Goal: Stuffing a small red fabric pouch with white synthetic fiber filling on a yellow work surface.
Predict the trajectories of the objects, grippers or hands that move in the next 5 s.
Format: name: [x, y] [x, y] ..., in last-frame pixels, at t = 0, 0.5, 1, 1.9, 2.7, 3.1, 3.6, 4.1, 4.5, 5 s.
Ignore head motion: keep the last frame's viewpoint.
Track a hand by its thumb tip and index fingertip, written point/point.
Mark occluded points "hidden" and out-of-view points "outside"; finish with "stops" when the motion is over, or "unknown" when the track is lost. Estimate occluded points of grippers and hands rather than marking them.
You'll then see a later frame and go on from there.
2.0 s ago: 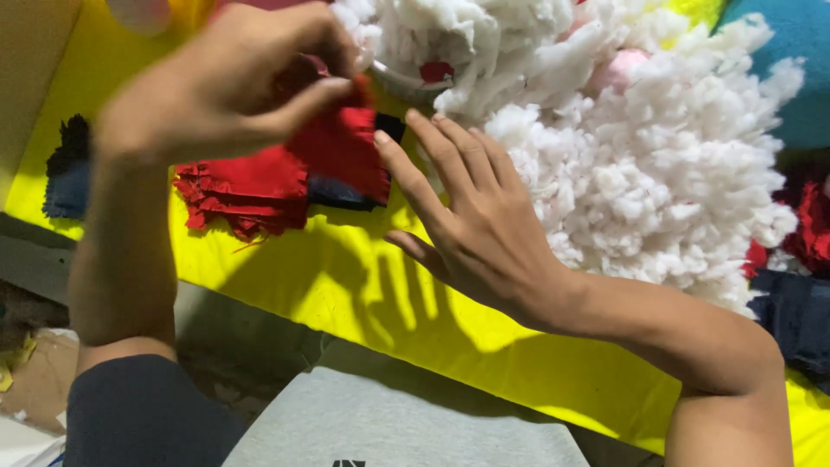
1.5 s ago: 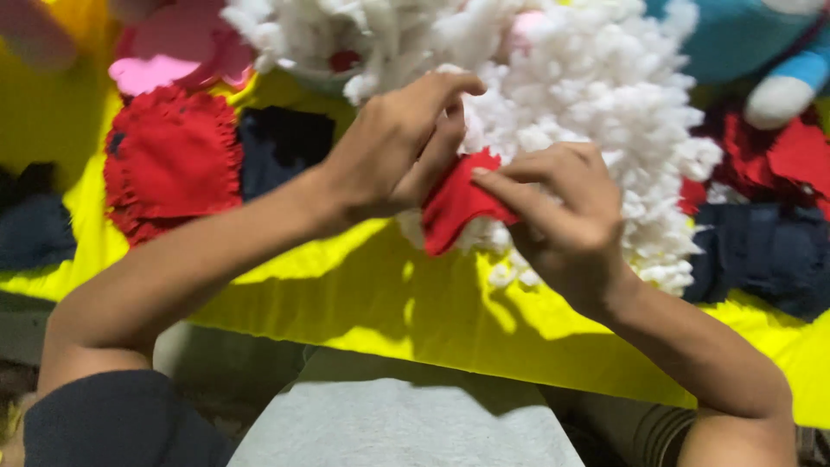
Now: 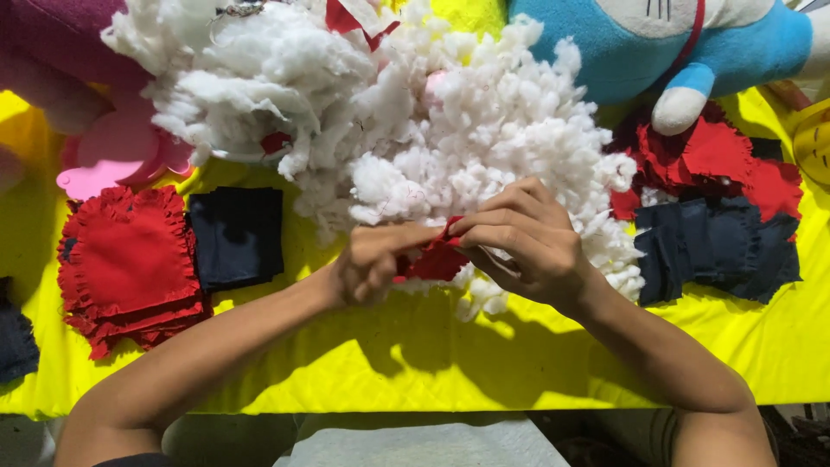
small red fabric pouch: [434, 257] [429, 281] [455, 288] [432, 264] [414, 252] [412, 250] [419, 257] stops
tuft of white fiber filling: hidden hidden hidden hidden [476, 174] [431, 258] hidden hidden hidden hidden
left hand: [383, 263]/[437, 239] [434, 253]/[461, 249] [433, 240]/[446, 243] [432, 293]/[466, 237] [427, 280]/[428, 216] [427, 279]/[432, 213] [424, 280]/[437, 220] [423, 281]/[434, 221] [422, 276]/[437, 222] [422, 278]/[439, 228]
right hand: [453, 236]/[454, 244] [466, 258]/[463, 257] [465, 286]/[460, 257] [464, 271]/[445, 265] [483, 173]/[476, 175] [448, 265]/[440, 267] [432, 296]/[435, 256] [423, 324]/[442, 261] [465, 316]/[437, 248] [460, 222]/[471, 215]

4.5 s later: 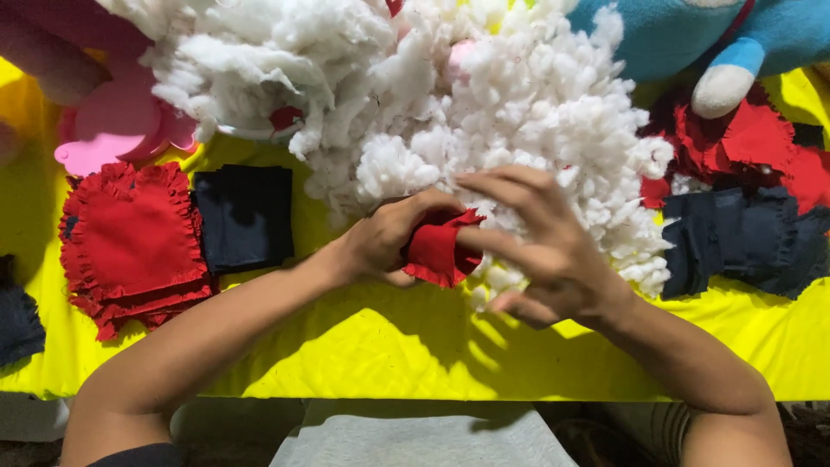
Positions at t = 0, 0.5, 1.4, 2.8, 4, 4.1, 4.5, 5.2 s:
left hand: [439, 266]/[457, 209] [442, 270]/[461, 216] [441, 262]/[471, 220] [431, 278]/[466, 205] [442, 269]/[469, 202] [429, 279]/[468, 205] [440, 271]/[467, 216] [429, 269]/[457, 218]
right hand: [492, 315]/[460, 239] [482, 209]/[495, 202] [479, 221]/[474, 208] [461, 266]/[447, 231] [494, 214]/[493, 206] [484, 216]/[477, 178] [486, 208]/[483, 194] [462, 264]/[466, 247]

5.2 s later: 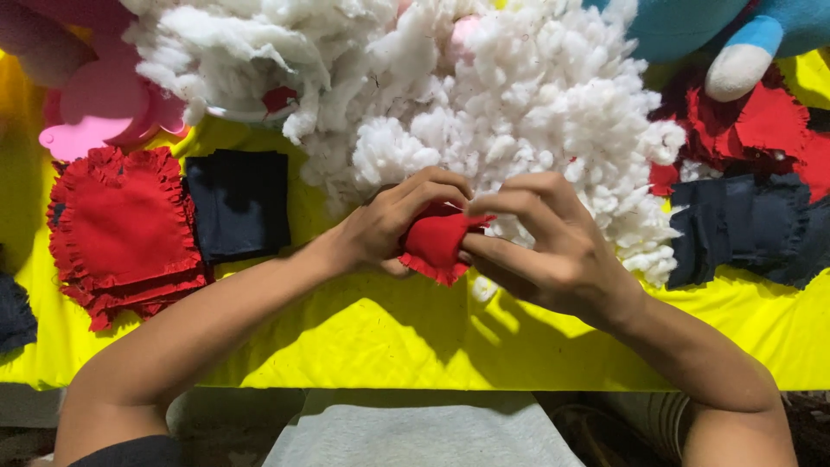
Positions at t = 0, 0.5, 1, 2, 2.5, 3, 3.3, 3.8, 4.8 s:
small red fabric pouch: [438, 243] [446, 241] [457, 202] [460, 209] [460, 207] [463, 215] [465, 207] [464, 215] [442, 204]
left hand: [432, 259]/[461, 206] [439, 262]/[429, 216] [437, 205]/[430, 175] [437, 196]/[448, 180] [435, 198]/[445, 181] [443, 197]/[454, 181] [437, 193]/[448, 179] [441, 196]/[453, 181] [400, 190]/[417, 181]
right hand: [467, 254]/[471, 235] [476, 237]/[484, 223] [468, 243]/[458, 212] [477, 238]/[497, 240] [481, 237]/[507, 234] [475, 247]/[499, 245] [460, 230]/[479, 227] [464, 226]/[488, 237] [513, 156]/[513, 155]

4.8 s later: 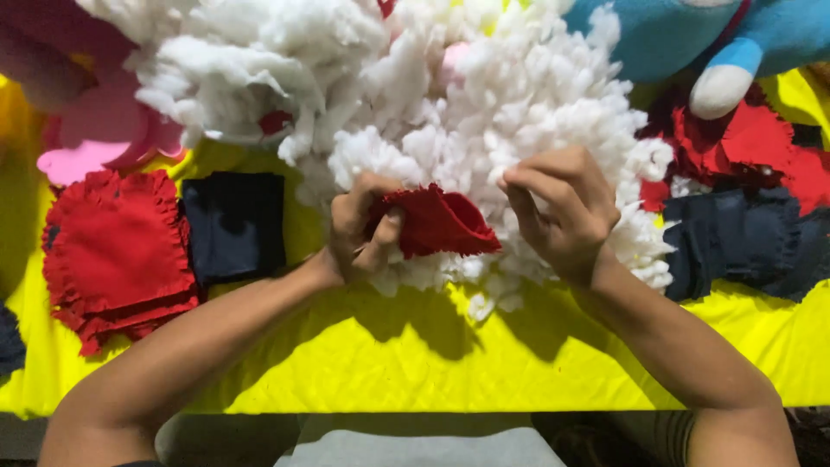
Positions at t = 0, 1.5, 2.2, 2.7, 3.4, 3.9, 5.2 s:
small red fabric pouch: [434, 223] [441, 233] [443, 232] [445, 238] [451, 236] [458, 245] [453, 255]
tuft of white fiber filling: [499, 175] [500, 231] hidden hidden hidden hidden hidden
left hand: [392, 210]/[410, 201] [412, 216]/[425, 203] [418, 223]/[428, 210] [417, 230]/[431, 215] [412, 222]/[428, 213] [415, 233]/[428, 220] [425, 239]/[442, 229]
right hand: [502, 175]/[502, 175] [492, 233]/[510, 229] [486, 218]/[475, 224] [475, 234]/[479, 234] [474, 255]/[467, 242] [474, 277]/[488, 261] [448, 266]/[472, 274]

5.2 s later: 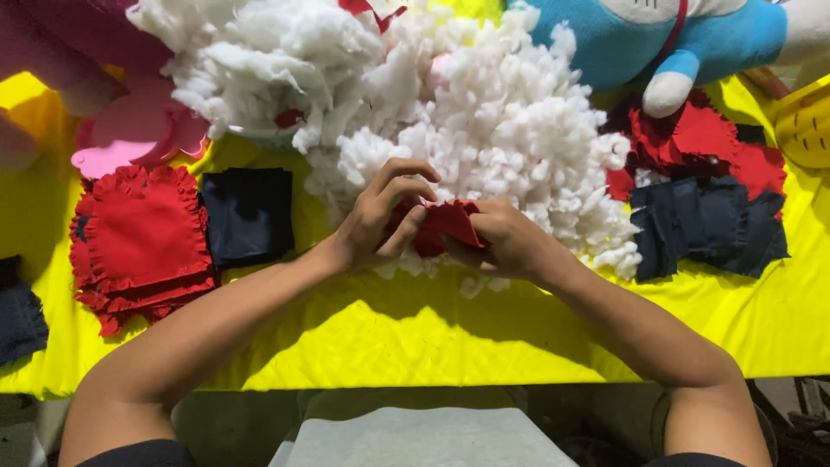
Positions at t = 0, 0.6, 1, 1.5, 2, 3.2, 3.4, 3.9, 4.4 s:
small red fabric pouch: [444, 226] [444, 226] [443, 214] [440, 203] [431, 194] [436, 201] [436, 204] [436, 199] [440, 198]
tuft of white fiber filling: hidden hidden hidden hidden [495, 173] [476, 193] [474, 193] hidden hidden
left hand: [419, 207]/[433, 200] [421, 205]/[435, 205] [424, 206]/[438, 186] [421, 200]/[424, 189] [406, 191]/[408, 180] [415, 201]/[417, 186] [416, 206]/[419, 190] [420, 207]/[421, 190] [415, 199]/[417, 185]
right hand: [440, 238]/[461, 245] [435, 242]/[455, 247] [449, 241]/[466, 233] [455, 235]/[459, 214] [498, 184]/[499, 166] [484, 199]/[485, 187] [481, 197]/[482, 188] [473, 208]/[462, 197] [462, 224]/[453, 197]

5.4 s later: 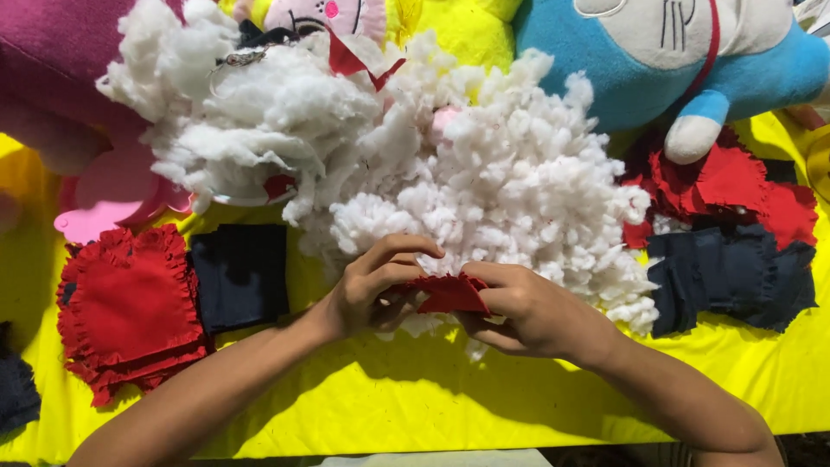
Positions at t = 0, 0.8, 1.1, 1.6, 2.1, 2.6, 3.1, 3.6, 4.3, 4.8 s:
small red fabric pouch: [447, 293] [447, 296] [452, 305] [452, 299] [448, 299] [453, 302] [451, 299] [446, 286] [422, 236] [413, 231]
left hand: [420, 288]/[427, 279] [417, 294]/[426, 285] [431, 303]/[436, 296] [425, 295]/[432, 288] [422, 294]/[432, 282] [429, 294]/[436, 287] [426, 293]/[439, 282] [439, 300]/[433, 259] [423, 276]/[417, 231] [425, 275]/[410, 231]
right hand: [453, 315]/[478, 319] [466, 310]/[487, 317] [466, 335]/[502, 333] [479, 326]/[504, 329] [464, 329]/[492, 329] [465, 330]/[496, 331] [474, 328]/[500, 327] [471, 322]/[497, 322] [503, 247]/[499, 216] [498, 267]/[492, 258]

